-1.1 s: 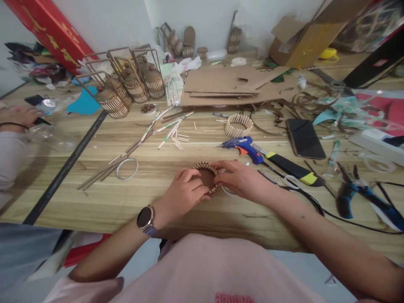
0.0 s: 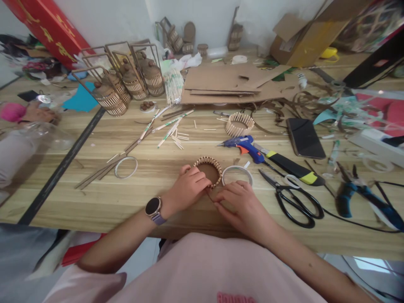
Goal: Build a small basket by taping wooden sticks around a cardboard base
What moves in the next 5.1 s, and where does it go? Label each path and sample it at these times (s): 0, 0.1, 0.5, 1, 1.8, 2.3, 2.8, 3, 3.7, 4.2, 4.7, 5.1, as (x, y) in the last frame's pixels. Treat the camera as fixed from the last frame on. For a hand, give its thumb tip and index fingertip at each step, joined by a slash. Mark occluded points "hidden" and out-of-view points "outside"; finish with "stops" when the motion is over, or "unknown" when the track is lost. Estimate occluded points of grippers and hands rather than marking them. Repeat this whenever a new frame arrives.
small round basket of sticks with cardboard base: (207, 173) (207, 172) (207, 172) (207, 173) (209, 164) (209, 164) (209, 164) (208, 162) (206, 158) stops
thin roll of white double-sided tape: (237, 180) (237, 180) (237, 180) (237, 180) (237, 180) (236, 180) (238, 185) (239, 190) stops
short brown cardboard strip: (212, 198) (217, 194) (219, 185) hidden hidden hidden hidden hidden (234, 162) (231, 182) (225, 191) (219, 198)
left hand: (210, 186)/(207, 188) (211, 186)/(209, 186) (215, 191)/(209, 188) (212, 189)/(207, 189) (210, 178)/(211, 181) (211, 175)/(213, 179) (209, 181)/(208, 179) (210, 175)/(208, 176) (213, 176)/(210, 168) (231, 186)/(232, 190) (207, 187)/(214, 187) (216, 196)/(225, 194)
right hand: (219, 200)/(218, 205) (222, 194)/(221, 199) (224, 183)/(224, 187) (223, 181)/(234, 185) (219, 173)/(216, 175) (236, 194)/(236, 190) (242, 194)/(240, 198) (244, 201)/(240, 205) (237, 161)/(236, 165) (237, 180)/(235, 183) (243, 207)/(240, 206) (243, 204)/(241, 206)

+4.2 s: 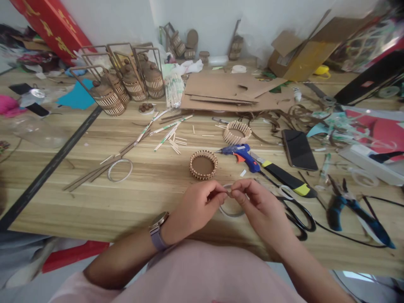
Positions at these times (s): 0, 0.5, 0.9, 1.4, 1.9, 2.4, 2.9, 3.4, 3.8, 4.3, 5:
thin roll of white double-sided tape: (232, 200) (231, 200) (233, 200) (240, 180) (233, 172) (235, 182) (242, 193) (246, 196) (250, 197) (254, 203) (253, 208)
short brown cardboard strip: (227, 191) (220, 200) (215, 207) (216, 192) (210, 177) (220, 189) (223, 201) (226, 205) (227, 208) (233, 211) (232, 209)
left hand: (227, 195)/(228, 199) (203, 195)/(209, 195) (212, 205)/(220, 203) (212, 194)/(213, 194) (203, 181)/(204, 182) (215, 183)/(214, 188) (224, 193)/(228, 189) (228, 196)/(230, 192) (231, 198)/(227, 196) (233, 204)/(231, 211) (229, 201)/(228, 207)
right hand: (233, 189)/(231, 192) (238, 216)/(234, 216) (238, 215)/(236, 216) (232, 190)/(226, 182) (219, 176)/(218, 178) (227, 190)/(225, 189) (243, 201)/(237, 200) (243, 206)/(235, 208) (242, 212)/(232, 214) (248, 203)/(240, 198) (255, 200)/(253, 205)

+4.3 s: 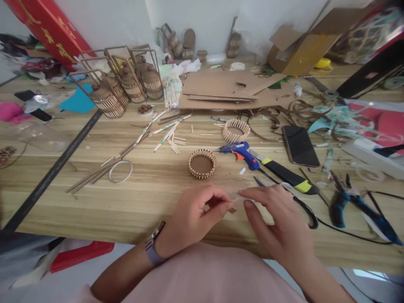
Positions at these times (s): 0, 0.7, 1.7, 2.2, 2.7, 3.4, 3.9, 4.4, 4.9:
thin roll of white double-sided tape: (251, 200) (250, 205) (242, 227) (245, 230) (247, 230) (246, 226) (244, 217) (242, 215) (243, 209)
short brown cardboard strip: (230, 209) (229, 207) (225, 201) (226, 207) (227, 210) (226, 211) (226, 203) stops
left hand: (230, 202)/(229, 209) (226, 199)/(226, 205) (233, 205)/(232, 198) (235, 213)/(239, 207) (237, 217)/(241, 209) (236, 217)/(241, 211) (228, 205)/(235, 203) (226, 204)/(228, 191) (223, 204)/(220, 215)
right hand: (245, 201)/(237, 196) (252, 198)/(251, 202) (232, 209)/(238, 221) (229, 206)/(233, 219) (229, 208)/(231, 221) (227, 207)/(230, 218) (230, 201)/(232, 211) (232, 204)/(229, 209) (236, 203)/(226, 206)

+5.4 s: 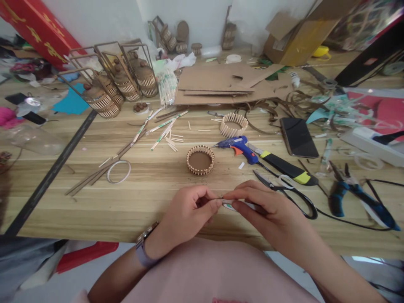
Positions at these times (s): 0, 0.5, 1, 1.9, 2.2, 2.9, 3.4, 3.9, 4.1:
thin roll of white double-sided tape: (242, 206) (243, 210) (245, 209) (237, 203) (238, 204) (235, 202) (264, 210) (236, 199) (226, 179)
short brown cardboard strip: (223, 199) (223, 204) (221, 207) (218, 202) (216, 201) (212, 200) (207, 198) (212, 195) (214, 193)
left hand: (222, 201)/(217, 212) (221, 206)/(214, 216) (222, 211)/(214, 220) (218, 201)/(223, 206) (215, 202)/(220, 207) (211, 200)/(215, 205) (203, 197)/(199, 200) (216, 204)/(216, 208) (214, 191)/(213, 188)
right hand: (235, 200)/(222, 200) (237, 204)/(222, 188) (234, 203)/(238, 209) (233, 203)/(232, 210) (233, 205)/(230, 211) (232, 202)/(230, 214) (253, 205)/(265, 211) (230, 203)/(235, 204) (225, 195)/(228, 196)

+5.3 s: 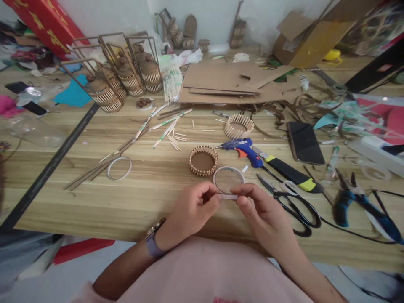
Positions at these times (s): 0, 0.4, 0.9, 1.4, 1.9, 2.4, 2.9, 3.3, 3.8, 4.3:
short brown cardboard strip: (227, 197) (227, 199) (227, 200) (227, 209) (221, 192) (223, 197) (225, 205) (226, 207) (225, 203) (227, 202)
small piece of white tape backing: (227, 197) (226, 199) (227, 200) (227, 209) (221, 193) hidden hidden hidden hidden (239, 194)
left hand: (220, 196)/(219, 204) (218, 200)/(221, 207) (221, 202)/(222, 206) (221, 213)/(223, 214) (216, 197)/(216, 201) (217, 199)/(220, 206) (220, 202)/(222, 211) (218, 201)/(221, 212) (218, 204)/(221, 213) (217, 207)/(219, 213)
right hand: (235, 193)/(232, 196) (230, 197)/(232, 192) (232, 197)/(237, 192) (233, 202)/(232, 200) (227, 194)/(224, 196) (229, 196)/(225, 199) (229, 198)/(225, 202) (230, 199)/(225, 203) (230, 199)/(225, 207) (249, 188)/(250, 199)

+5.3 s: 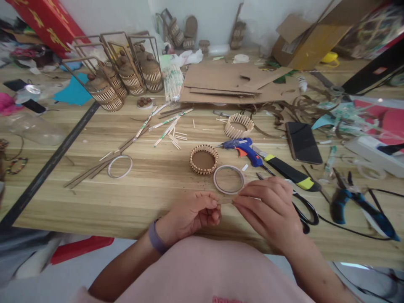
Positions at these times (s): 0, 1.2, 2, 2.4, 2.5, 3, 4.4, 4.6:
short brown cardboard strip: (226, 200) (218, 177) (212, 172) stops
left hand: (218, 204)/(213, 206) (207, 182)/(208, 166) (208, 175)/(208, 171) (207, 172)/(208, 173) stops
right hand: (238, 199)/(231, 202) (223, 178)/(221, 181) (218, 174)/(215, 175) (218, 173)/(215, 174) stops

